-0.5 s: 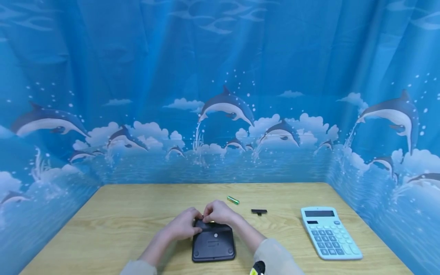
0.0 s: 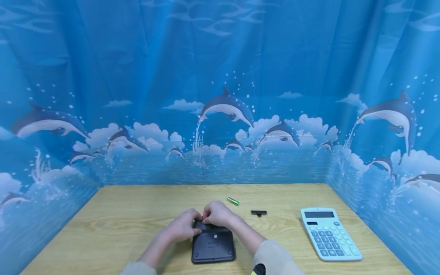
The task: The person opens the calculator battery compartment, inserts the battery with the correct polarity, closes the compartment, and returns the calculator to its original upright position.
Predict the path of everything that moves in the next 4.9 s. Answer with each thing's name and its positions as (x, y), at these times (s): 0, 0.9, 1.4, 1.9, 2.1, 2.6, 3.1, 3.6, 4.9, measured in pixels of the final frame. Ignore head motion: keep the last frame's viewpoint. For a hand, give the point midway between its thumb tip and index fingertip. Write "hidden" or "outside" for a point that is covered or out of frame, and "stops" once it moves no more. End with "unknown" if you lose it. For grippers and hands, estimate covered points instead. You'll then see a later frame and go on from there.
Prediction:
right hand: (203, 223) (204, 224) (204, 224) (204, 223) (205, 223) (205, 223) (205, 222) (207, 222) (246, 212)

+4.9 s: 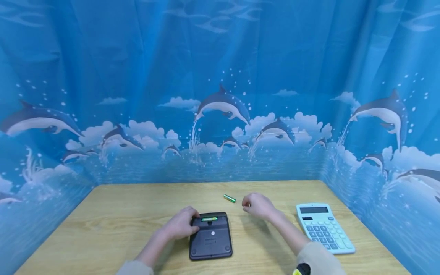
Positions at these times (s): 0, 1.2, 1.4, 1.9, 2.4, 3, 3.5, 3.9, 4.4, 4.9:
black battery cover: hidden (253, 209) (253, 209) (250, 208) (238, 208) (216, 213) (206, 214) stops
right hand: (243, 209) (256, 213) (256, 213) (253, 210) (242, 210) (221, 214) (211, 216) (210, 217) (210, 219) (209, 221)

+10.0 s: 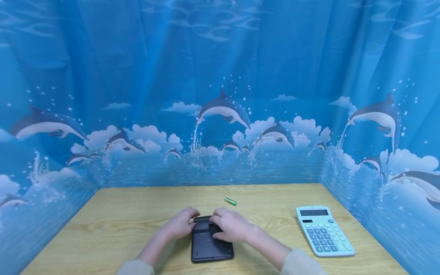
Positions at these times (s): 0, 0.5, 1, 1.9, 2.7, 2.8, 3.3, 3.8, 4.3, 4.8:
black calculator: (212, 239) (212, 240) (211, 239) (211, 237) (211, 233) (211, 232) (211, 225) (212, 220) (213, 220) (209, 210)
right hand: (211, 228) (212, 236) (213, 245) (214, 245) (221, 247) (222, 244) (220, 232) (218, 226) (214, 226) (214, 213)

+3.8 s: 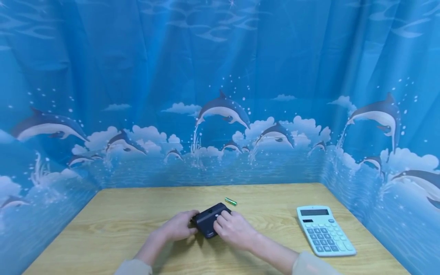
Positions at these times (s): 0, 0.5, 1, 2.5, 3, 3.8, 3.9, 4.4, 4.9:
black calculator: (212, 220) (213, 220) (209, 210) (213, 202) (210, 206) (202, 212) (201, 212) (198, 206) (195, 200)
left hand: (198, 223) (199, 221) (198, 213) (195, 210) (190, 213) (180, 205) (178, 205) (176, 200) (179, 205)
right hand: (218, 226) (214, 226) (214, 214) (228, 196) (225, 203) (219, 214) (218, 214) (213, 209) (208, 206)

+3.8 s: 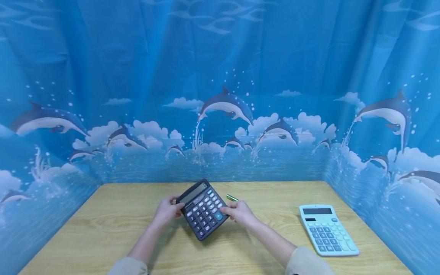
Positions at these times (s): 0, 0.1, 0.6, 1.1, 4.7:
black calculator: (203, 209) (202, 209) (199, 203) (197, 197) (180, 202)
right hand: (221, 212) (219, 212) (214, 207) (209, 203) (195, 211)

